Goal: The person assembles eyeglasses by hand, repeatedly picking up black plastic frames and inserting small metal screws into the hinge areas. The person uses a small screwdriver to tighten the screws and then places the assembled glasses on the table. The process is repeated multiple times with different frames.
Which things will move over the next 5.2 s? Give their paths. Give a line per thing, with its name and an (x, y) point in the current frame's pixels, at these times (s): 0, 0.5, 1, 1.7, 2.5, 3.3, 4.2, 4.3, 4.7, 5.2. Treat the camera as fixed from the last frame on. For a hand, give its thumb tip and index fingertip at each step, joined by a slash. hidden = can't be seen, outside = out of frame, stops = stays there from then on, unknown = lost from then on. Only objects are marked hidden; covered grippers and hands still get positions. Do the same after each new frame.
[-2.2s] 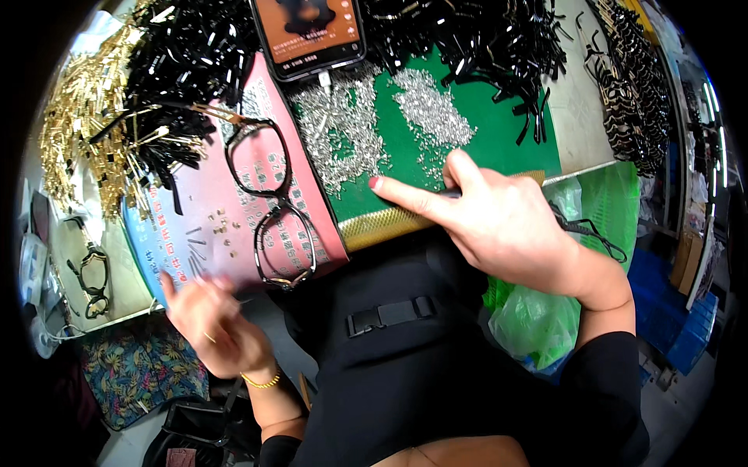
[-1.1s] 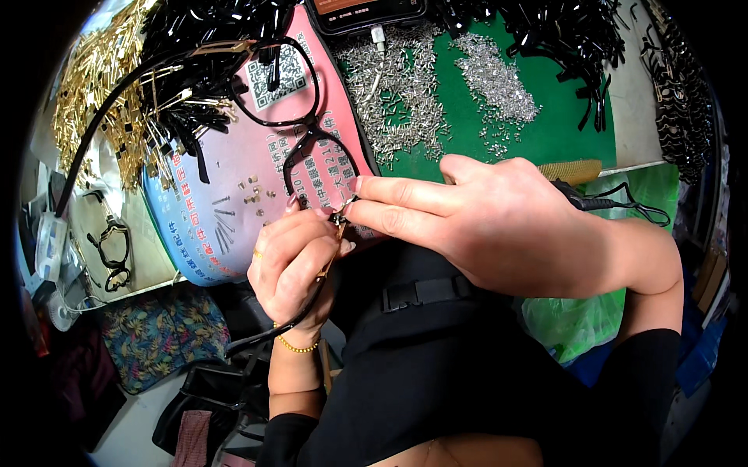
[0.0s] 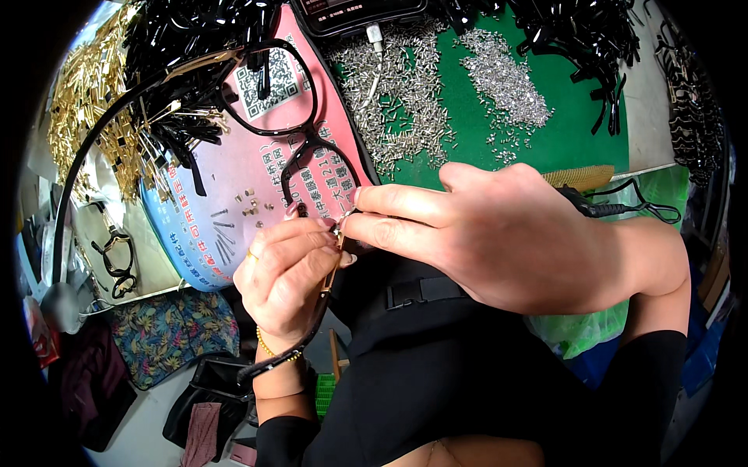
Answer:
black eyeglass frame: (309, 134) (316, 127) (139, 267) (119, 225) (125, 268) stops
corded electric screwdriver: (570, 198) (557, 182) (500, 225) (514, 221) (606, 84) (666, 132) (603, 175) (605, 171) (604, 176) (604, 210)
black and gold temple arm: (318, 315) (326, 311) (90, 259) hidden hidden hidden hidden hidden hidden hidden
black and gold temple arm: hidden hidden hidden hidden hidden (632, 110) (568, 150) (569, 149) (569, 153) (559, 196)
left hand: (347, 250)/(334, 247) (346, 235)/(338, 239) (160, 267)/(145, 259) (106, 222)/(107, 223) (154, 158)/(160, 143) (145, 138)/(145, 124) (132, 116)/(129, 90) (136, 115)/(131, 92) (120, 162)/(112, 142) (213, 203)/(211, 163)
right hand: (455, 234)/(377, 224) (414, 222)/(383, 201) (459, 213)/(445, 194) (476, 242)/(469, 225) (595, 88)/(602, 68) (628, 116)/(632, 106) (565, 164)/(563, 153) (568, 160)/(566, 151) (566, 167)/(566, 163) (552, 209)/(547, 195)

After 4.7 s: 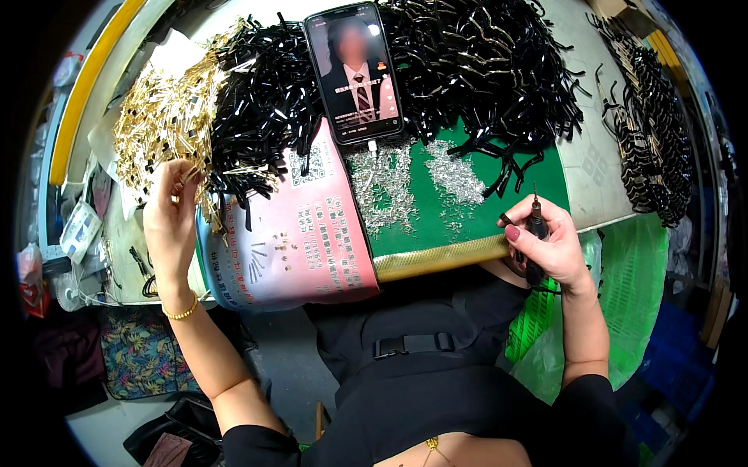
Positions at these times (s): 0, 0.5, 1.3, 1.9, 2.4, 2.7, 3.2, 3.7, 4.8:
corded electric screwdriver: (536, 231) (527, 251) (477, 303) (474, 287) (471, 274) (469, 266) (487, 299) (420, 198) (495, 248)
black and gold temple arm: (506, 219) (489, 246) (438, 303) (419, 185) (405, 198) (402, 199) (424, 210) (214, 217) (372, 330)
black and gold temple arm: hidden hidden hidden hidden hidden hidden hidden (307, 136) (473, 238)
left hand: (190, 184)/(188, 166) (265, 229)/(272, 204) (411, 308)/(415, 297) (394, 231)/(403, 221) (390, 248)/(393, 233) (392, 246)/(401, 238) (403, 254)/(404, 229) (237, 252)/(233, 230) (377, 273)/(384, 255)
right hand: (503, 230)/(505, 227) (485, 255)/(480, 247) (451, 310)/(461, 296) (495, 247)/(470, 220) (495, 243)/(466, 215) (452, 264)/(425, 225) (451, 273)/(433, 242) (348, 208)/(325, 172) (457, 255)/(471, 235)

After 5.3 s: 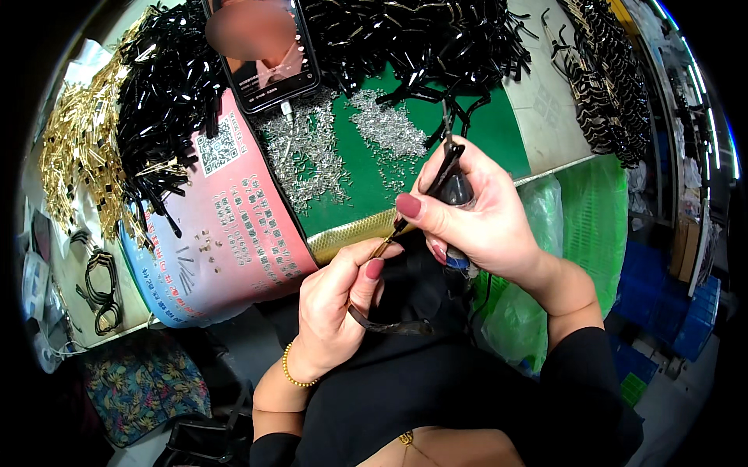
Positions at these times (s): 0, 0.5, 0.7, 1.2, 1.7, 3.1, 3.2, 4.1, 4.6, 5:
corded electric screwdriver: (456, 198) (447, 201) hidden hidden hidden hidden hidden (385, 242) (378, 235) (372, 229)
black and gold temple arm: (372, 325) (331, 303) (320, 259) (318, 286) (335, 279) (282, 254) (237, 244) (274, 225) (128, 247) (230, 198)
black and gold temple arm: (428, 191) (361, 198) (283, 166) (304, 181) (319, 171) (230, 194) (180, 211) (231, 170) (115, 223) (179, 185)
black eyeglass frame: hidden hidden hidden hidden hidden hidden (475, 39) (271, 243) (271, 243) (281, 285)
left hand: (380, 262)/(391, 243) (333, 245)/(341, 227) (314, 229)/(324, 218) (316, 241)/(319, 224) (321, 232)/(322, 211) (278, 238)/(274, 212) (207, 231)/(213, 205) (240, 223)/(236, 197) (180, 225)/(185, 203) (243, 213)/(246, 197)
right hand: (400, 204)/(423, 188) (445, 214)/(431, 183) (446, 218)/(411, 191) (444, 213)/(408, 190) (442, 210)/(406, 189) (416, 207)/(415, 156) (470, 66)/(492, 33) (385, 252)/(363, 221) (424, 210)/(372, 180) (421, 226)/(359, 194)

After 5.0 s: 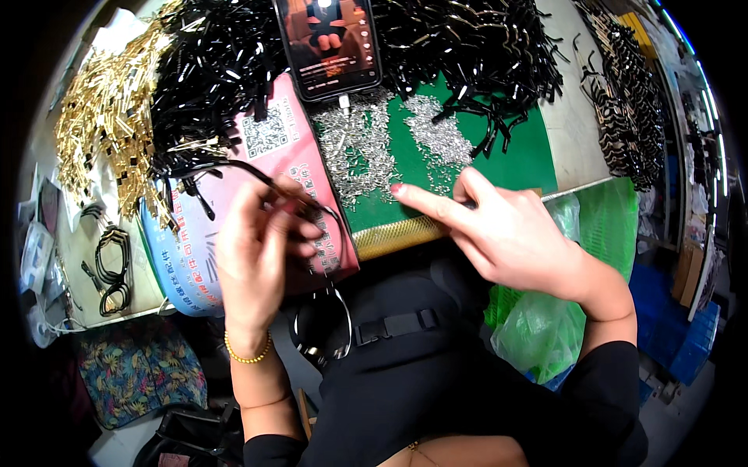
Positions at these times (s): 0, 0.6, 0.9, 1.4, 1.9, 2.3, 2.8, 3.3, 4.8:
corded electric screwdriver: (416, 229) (408, 220) (408, 219) (407, 220) (406, 220) (405, 214) (402, 214) (451, 204) (492, 215)
black and gold temple arm: (271, 184) (315, 177) (327, 183) (328, 187) (352, 188) (328, 173) (322, 169) (326, 169) (257, 322)
black and gold temple arm: (216, 165) (265, 169) (283, 172) (258, 205) (292, 244) (278, 161) (275, 153) (280, 147) (170, 77)
black eyeglass frame: (325, 278) (327, 290) (333, 288) (335, 286) (331, 288) (336, 291) (334, 292) (336, 291) (286, 180)
left hand: (284, 201)/(288, 185) (304, 209)/(311, 196) (310, 210)/(317, 199) (310, 220)/(312, 207) (308, 220)/(322, 206) (310, 210)/(307, 208) (312, 207)/(310, 203) (312, 207)/(312, 201) (321, 278)/(301, 278)
right hand: (460, 229)/(406, 193) (419, 243)/(357, 224) (416, 239)/(352, 226) (417, 237)/(354, 228) (414, 240)/(356, 226) (405, 234)/(348, 214) (405, 233)/(342, 212) (376, 231)/(349, 186) (405, 251)/(336, 246)

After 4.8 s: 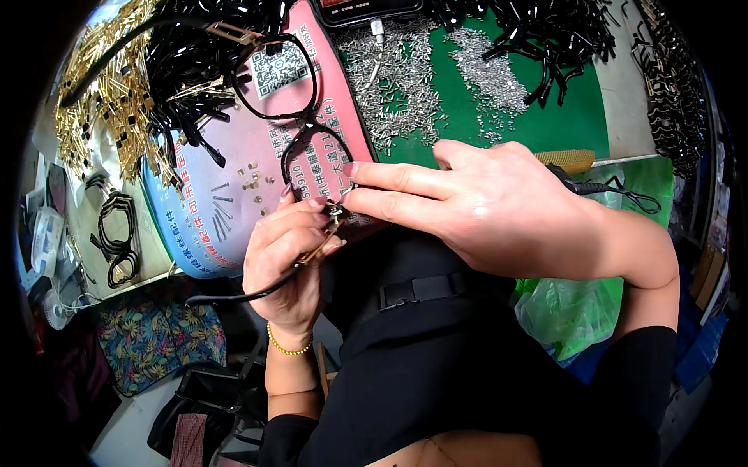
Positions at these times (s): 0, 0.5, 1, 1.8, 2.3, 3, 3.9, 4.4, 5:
corded electric screwdriver: (552, 175) (555, 175) (552, 175) (554, 173) (537, 164) (531, 176) (537, 196) (534, 146) (569, 40)
black and gold temple arm: (271, 288) (275, 300) (263, 258) (329, 295) (317, 297) (102, 228) hidden hidden hidden
black and gold temple arm: (164, 21) (155, 23) (159, 69) (170, 35) (180, 47) hidden hidden hidden hidden
black eyeglass frame: (306, 120) (307, 126) (308, 124) (315, 114) (320, 118) (129, 249) (120, 216) (125, 249) (125, 249)
left hand: (347, 236)/(323, 236) (343, 232)/(324, 228) (327, 223)/(322, 211) (351, 231)/(332, 228) (335, 228)/(329, 225) (135, 214)/(141, 217) (118, 219)/(107, 223) (163, 208)/(169, 202) (166, 201)/(173, 201)
right hand: (447, 207)/(367, 198) (444, 210)/(365, 199) (436, 215)/(373, 188) (443, 208)/(369, 191) (400, 202)/(367, 183) (546, 141)/(511, 137) (544, 119)/(494, 136) (510, 151)/(498, 136) (564, 40)/(566, 30)

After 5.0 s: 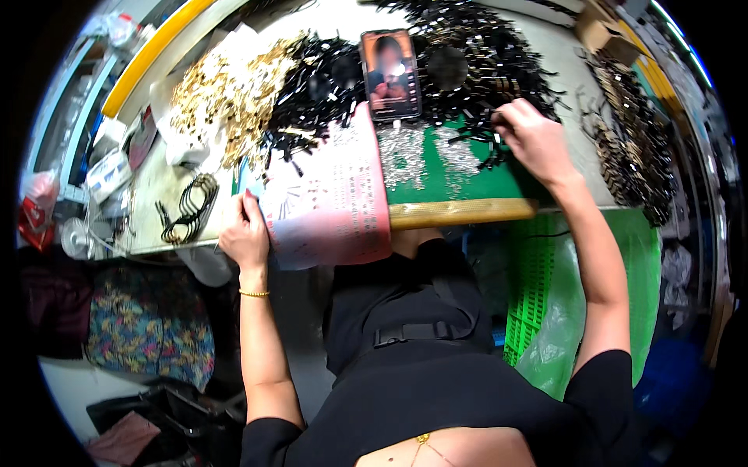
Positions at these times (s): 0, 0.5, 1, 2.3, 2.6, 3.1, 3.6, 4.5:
corded electric screwdriver: (505, 126) (522, 193) (501, 203) (455, 238) (490, 208) hidden hidden (453, 213)
black and gold temple arm: (496, 126) (497, 193) (472, 205) (427, 239) (389, 244) (402, 156) (411, 164) (397, 171)
left hand: (246, 195)/(248, 200) (261, 184)/(253, 193) (312, 161)/(320, 151) (406, 243)/(410, 226) (389, 236)/(393, 233) (398, 198)/(398, 188) (406, 206)/(406, 192) (386, 207)/(392, 199)
right hand: (502, 127)/(502, 120) (496, 201)/(491, 190) (470, 211)/(463, 203) (432, 250)/(448, 236) (474, 215)/(482, 191) (486, 217)/(460, 194) (482, 214)/(457, 191) (424, 206)/(407, 196)

